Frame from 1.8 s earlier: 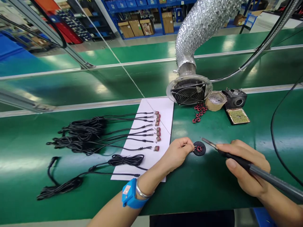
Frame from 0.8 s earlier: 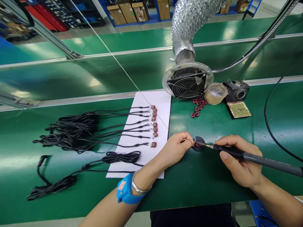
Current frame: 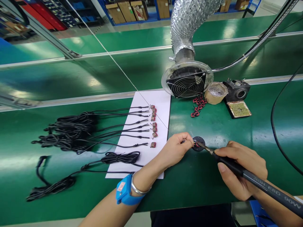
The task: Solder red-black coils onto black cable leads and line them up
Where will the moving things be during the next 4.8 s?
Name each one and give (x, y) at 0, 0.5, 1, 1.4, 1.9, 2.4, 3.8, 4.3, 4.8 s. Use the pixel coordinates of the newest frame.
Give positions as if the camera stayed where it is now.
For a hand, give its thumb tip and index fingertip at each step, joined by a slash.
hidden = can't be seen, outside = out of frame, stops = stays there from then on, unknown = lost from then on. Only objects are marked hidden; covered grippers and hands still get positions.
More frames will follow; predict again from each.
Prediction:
soldering iron: (243, 172) (240, 175) (244, 175) (236, 155) (211, 153) (212, 156) (256, 170) (253, 176) (257, 183)
long thin solder wire: (123, 70) (123, 71) (123, 71) (123, 70) (125, 71) (126, 73) (120, 78) (121, 80) (123, 82)
left hand: (192, 142)/(191, 147) (192, 143)/(192, 147) (193, 143)/(191, 147) (193, 142)/(191, 148) (194, 145)/(193, 153) (194, 145)/(192, 153) (193, 147)/(194, 155) stops
right hand: (222, 162)/(215, 156) (218, 164)/(212, 157) (222, 163)/(215, 155) (214, 143)/(207, 136) (201, 146)/(191, 143) (201, 148)/(192, 142) (234, 165)/(225, 157) (232, 169)/(221, 161) (235, 173)/(223, 165)

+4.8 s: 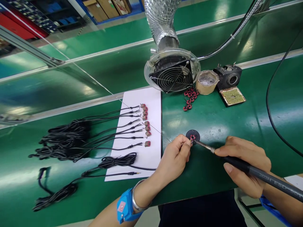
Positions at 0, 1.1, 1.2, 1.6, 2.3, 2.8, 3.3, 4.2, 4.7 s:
soldering iron: (249, 170) (207, 142) (206, 142) (210, 150) (209, 156) (255, 150) (248, 149) (253, 155) (253, 148)
long thin solder wire: (98, 82) (95, 75) (94, 76) (97, 72) (94, 75) (94, 75) (99, 81) (101, 85) (96, 81)
left hand: (189, 141)/(189, 150) (188, 137)/(189, 147) (188, 138)/(190, 147) (190, 139)/(188, 151) (196, 144)/(190, 149) (194, 137)/(191, 142) (194, 137)/(190, 143) (195, 137)/(191, 144) (192, 140)/(190, 148)
right hand: (228, 162)/(215, 156) (195, 137)/(187, 138) (195, 138)/(186, 139) (196, 141)/(187, 143) (198, 147)/(187, 149) (229, 144)/(221, 134) (226, 146)/(219, 142) (230, 150)/(222, 145) (228, 140)/(225, 132)

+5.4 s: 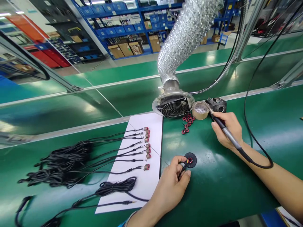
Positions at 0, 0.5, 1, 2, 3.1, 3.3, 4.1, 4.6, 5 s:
soldering iron: (224, 129) (204, 162) (207, 155) (208, 159) (209, 159) (208, 159) (207, 159) (209, 161) (212, 160)
long thin solder wire: (110, 103) (108, 105) (113, 103) (118, 102) (117, 104) (117, 103) (117, 101) stops
red-black coil: (190, 160) (188, 161) (199, 165) (196, 171) (198, 170) (199, 170) (201, 167) (203, 166) (203, 164)
left hand: (189, 170)/(188, 163) (187, 171)/(188, 158) (188, 169)/(189, 170) (191, 173)/(194, 178) (190, 173)/(193, 175) (190, 173)/(193, 176) (189, 173)/(190, 174) (191, 174)/(192, 174) (191, 173)/(193, 172)
right hand: (213, 123)/(212, 115) (193, 164)/(189, 158) (198, 169)/(194, 154) (196, 168)/(191, 158) (199, 170)/(191, 159) (200, 169)/(191, 158) (197, 172)/(190, 159) (196, 169)/(190, 157) (197, 168)/(192, 157)

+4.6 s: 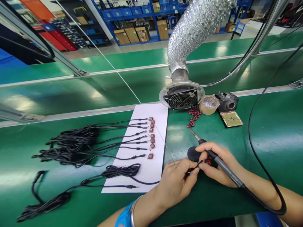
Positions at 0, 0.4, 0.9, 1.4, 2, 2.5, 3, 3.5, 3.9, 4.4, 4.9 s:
soldering iron: (216, 158) (219, 158) (222, 162) (220, 154) (177, 171) (153, 167) (160, 170) (213, 158) (211, 158) (219, 152) (224, 146)
long thin solder wire: (127, 84) (126, 85) (123, 78) (103, 97) (19, 123) (56, 102) (58, 104) (130, 93) (126, 96) (123, 101) (150, 93)
bundled black cable: (122, 171) (122, 171) (120, 171) (107, 180) (19, 189) (59, 149) (39, 157) hidden hidden hidden hidden
red-black coil: (207, 162) (208, 160) (210, 161) hidden hidden hidden (149, 157) stops
left hand: (196, 168)/(196, 169) (195, 168)/(197, 166) (195, 168)/(199, 168) (139, 174)/(146, 169) (22, 187)/(35, 175) (59, 148)/(68, 139) (49, 159)/(63, 153) (133, 157)/(140, 154) (131, 154)/(137, 153) (134, 151)/(139, 150) (190, 128)/(187, 122)
right hand: (201, 164)/(196, 152) (202, 163)/(199, 152) (205, 165)/(201, 160) (208, 159)/(204, 154) (167, 168)/(160, 167) (149, 161)/(138, 162) (153, 160)/(141, 163) (200, 151)/(195, 151) (199, 152)/(194, 151) (205, 145)/(201, 145) (213, 138)/(211, 140)

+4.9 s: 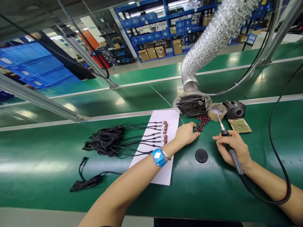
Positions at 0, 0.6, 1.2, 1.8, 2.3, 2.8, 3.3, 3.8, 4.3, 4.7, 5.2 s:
soldering iron: (230, 149) (216, 158) (215, 160) (217, 158) (217, 163) (216, 159) (212, 158) (216, 155) (215, 156) (214, 157) (211, 158)
long thin solder wire: (166, 101) (150, 92) (153, 96) (154, 91) (154, 93) (154, 94) (152, 95) (154, 96) (152, 98) (153, 96) (155, 95)
red-black coil: (197, 129) (201, 155) (200, 157) (199, 155) (199, 156) (200, 156) (199, 153) (201, 156) stops
left hand: (199, 132)/(196, 127) (200, 160)/(202, 155) (197, 162)/(203, 160) (196, 154)/(198, 159) (197, 159)/(197, 160) (198, 158)/(197, 160) (199, 153)/(197, 160) (202, 160)/(196, 168) (198, 163)/(196, 163) (198, 161)/(200, 160) (195, 158)/(197, 160)
right hand: (220, 141)/(217, 143) (210, 154)/(205, 153) (207, 158)/(202, 157) (206, 155)/(201, 153) (209, 159)/(200, 157) (208, 156)/(199, 153) (204, 155)/(195, 151) (211, 153)/(202, 147) (209, 156)/(201, 150) (208, 159)/(200, 151) (205, 161)/(198, 153)

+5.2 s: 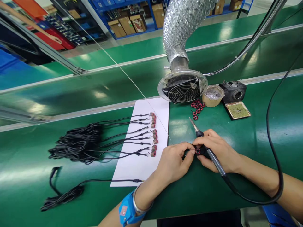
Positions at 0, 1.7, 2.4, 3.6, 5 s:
soldering iron: (209, 151) (228, 153) (225, 148) (215, 150) (217, 155)
long thin solder wire: (129, 78) hidden (136, 70) (111, 38) (117, 61)
bundled black cable: (64, 197) (120, 173) (114, 210) (146, 173) (115, 207)
left hand: (192, 152)/(194, 154) (138, 183)/(146, 178) (197, 148)/(200, 157) (188, 158)/(192, 163) (198, 163)/(196, 167)
right hand: (202, 154)/(194, 147) (210, 147)/(204, 145) (206, 147)/(205, 141) (203, 155)/(194, 145) (200, 154)/(199, 152)

